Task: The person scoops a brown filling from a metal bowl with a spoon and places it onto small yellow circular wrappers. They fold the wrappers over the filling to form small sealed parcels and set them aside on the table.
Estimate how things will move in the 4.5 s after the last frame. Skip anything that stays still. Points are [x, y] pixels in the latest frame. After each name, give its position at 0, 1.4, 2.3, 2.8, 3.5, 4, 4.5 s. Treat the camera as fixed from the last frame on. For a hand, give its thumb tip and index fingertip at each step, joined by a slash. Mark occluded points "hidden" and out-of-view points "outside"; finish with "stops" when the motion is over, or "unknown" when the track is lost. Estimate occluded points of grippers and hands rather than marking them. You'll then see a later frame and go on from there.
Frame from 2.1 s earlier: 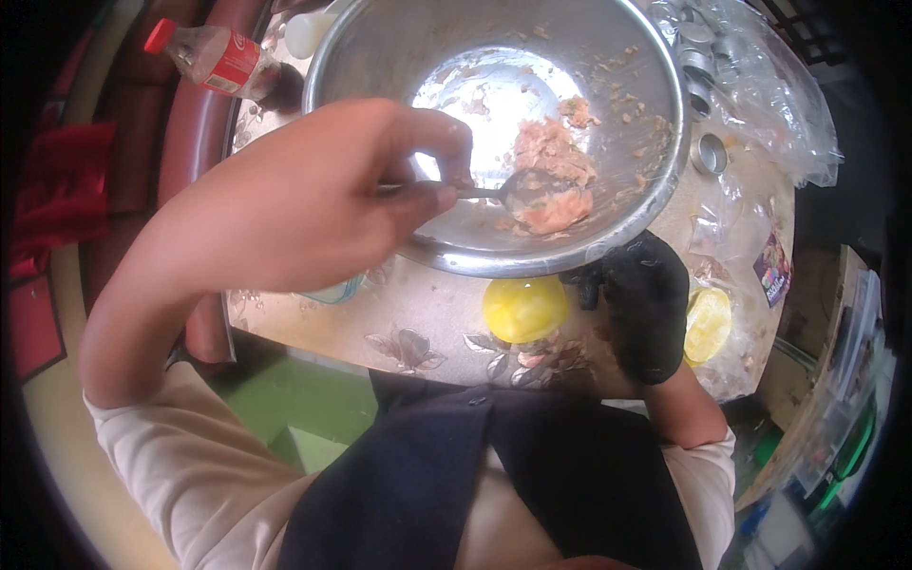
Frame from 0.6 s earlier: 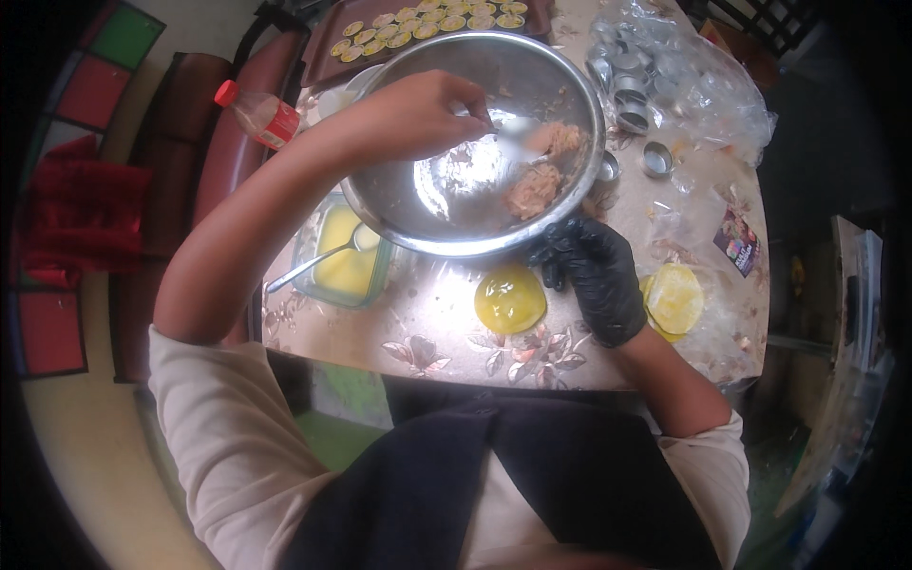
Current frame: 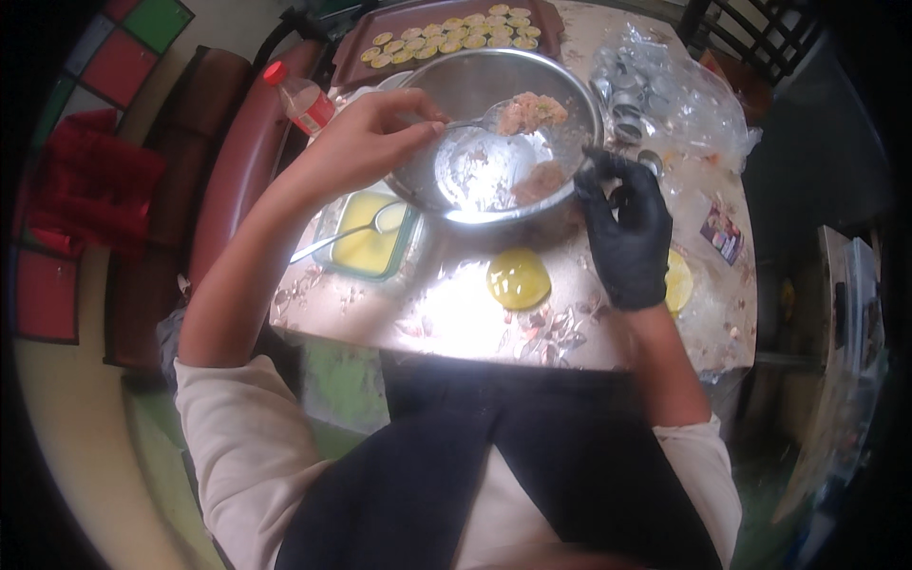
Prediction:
metal spoon for filling: [476, 124] [468, 275] [436, 282] [441, 282] [438, 274] [478, 216] [515, 163]
small scoop of brown filling: [532, 113] [523, 247] [513, 275] stops
left hand: [438, 133]/[437, 132] [431, 303]/[439, 278] [396, 307]/[408, 283] [399, 314]/[412, 289] [387, 318]/[406, 291] [402, 126]/[403, 117] [458, 176]/[472, 169]
right hand: [578, 182]/[594, 158] [504, 254]/[547, 203] [514, 280]/[512, 242] [514, 281]/[516, 244] [549, 281]/[544, 247] [532, 256]/[541, 239] [547, 262]/[552, 237]

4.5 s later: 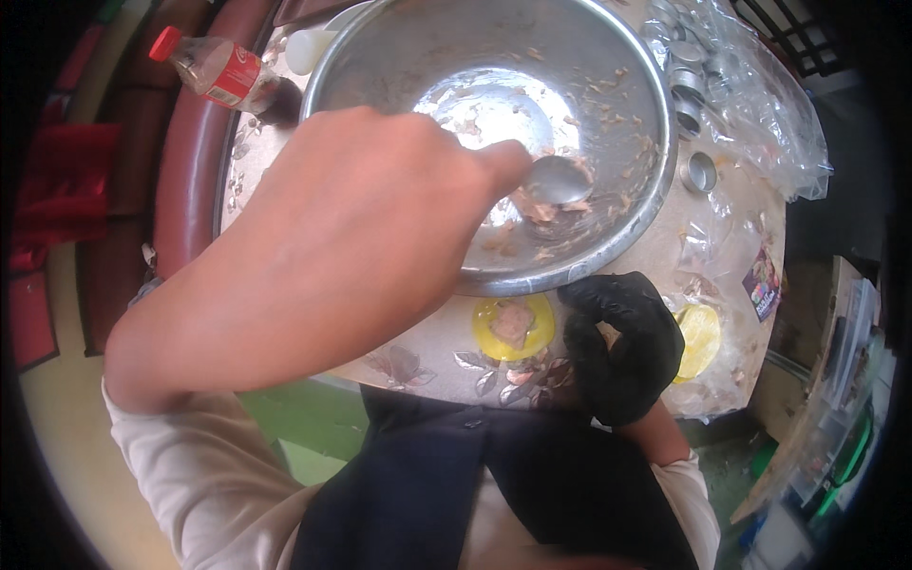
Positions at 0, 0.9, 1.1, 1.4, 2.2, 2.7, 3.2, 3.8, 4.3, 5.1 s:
metal spoon for filling: [533, 175] [450, 133] [462, 149] [470, 156] [508, 166] [534, 155] [504, 162] [539, 126] [542, 140] [435, 177]
large steel mixing bowl: [492, 131] [492, 131] [492, 131] [492, 131] [496, 144] [493, 139] [499, 145] [503, 149] stops
large lump of brown filling: [550, 202] [545, 164] [555, 178] [556, 184] [562, 162] [566, 140] [561, 130] [565, 132] [566, 125] [561, 123]
left hand: [436, 194]/[459, 177] [366, 148]/[385, 137] [373, 161]/[406, 147] [374, 161]/[418, 148] [414, 194]/[478, 169] [457, 177]/[510, 157] [465, 149]/[499, 141] [414, 115]/[489, 119] [446, 124]/[488, 127] [399, 169]/[418, 168]
right hand: [558, 317]/[571, 294] [541, 329]/[556, 303] [544, 329]/[558, 302] [550, 329]/[560, 298] [557, 313]/[549, 291] [545, 318]/[542, 285] [543, 318]/[537, 281] [558, 326]/[542, 286] [542, 325]/[537, 287] [550, 326]/[543, 288]

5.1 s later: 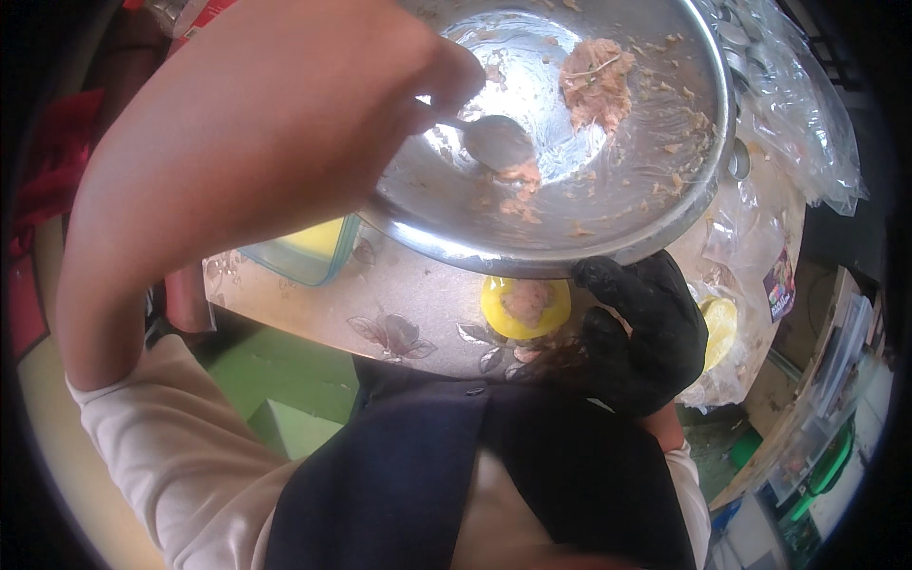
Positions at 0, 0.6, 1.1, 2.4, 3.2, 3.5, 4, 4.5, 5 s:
metal spoon for filling: [456, 124] [499, 156] [424, 284] [429, 317] [424, 324] [391, 368] [534, 117] [584, 34] [614, 32]
large steel mixing bowl: [533, 108] [519, 88] stops
large lump of brown filling: [596, 83] [596, 83] [596, 83] [596, 83] [596, 83] [596, 83] [596, 83] [535, 100] [536, 106]
left hand: [412, 112]/[435, 112] [440, 140]/[434, 130] [338, 313]/[349, 274] [342, 350]/[365, 327] [342, 356]/[368, 334] [290, 431]/[312, 413] [588, 5]/[623, 10] [593, 1]/outside [717, 38]/[665, 4]
right hand: [572, 307]/[572, 266] [627, 317]/[618, 267] [636, 327]/[646, 298] [536, 303]/[544, 258] [548, 288]/[564, 257] [521, 292]/[535, 251] [535, 301]/[557, 262] stops

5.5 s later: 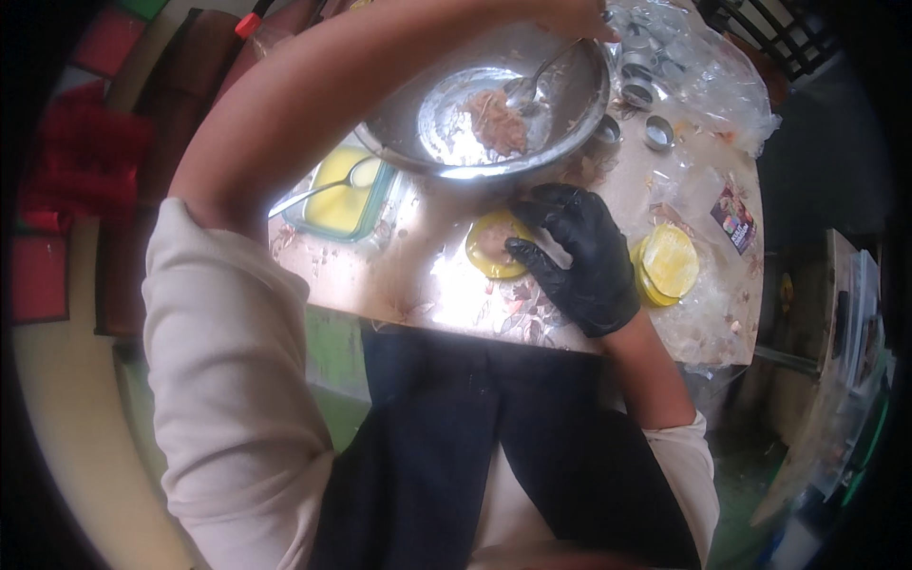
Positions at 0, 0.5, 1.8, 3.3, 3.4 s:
metal spoon for filling: [549, 66] hidden [478, 116] stops
right hand: [516, 244]/[525, 208] [537, 237]/[533, 193] [525, 232]/[535, 201] [535, 265]/[530, 204] [533, 265]/[529, 205]

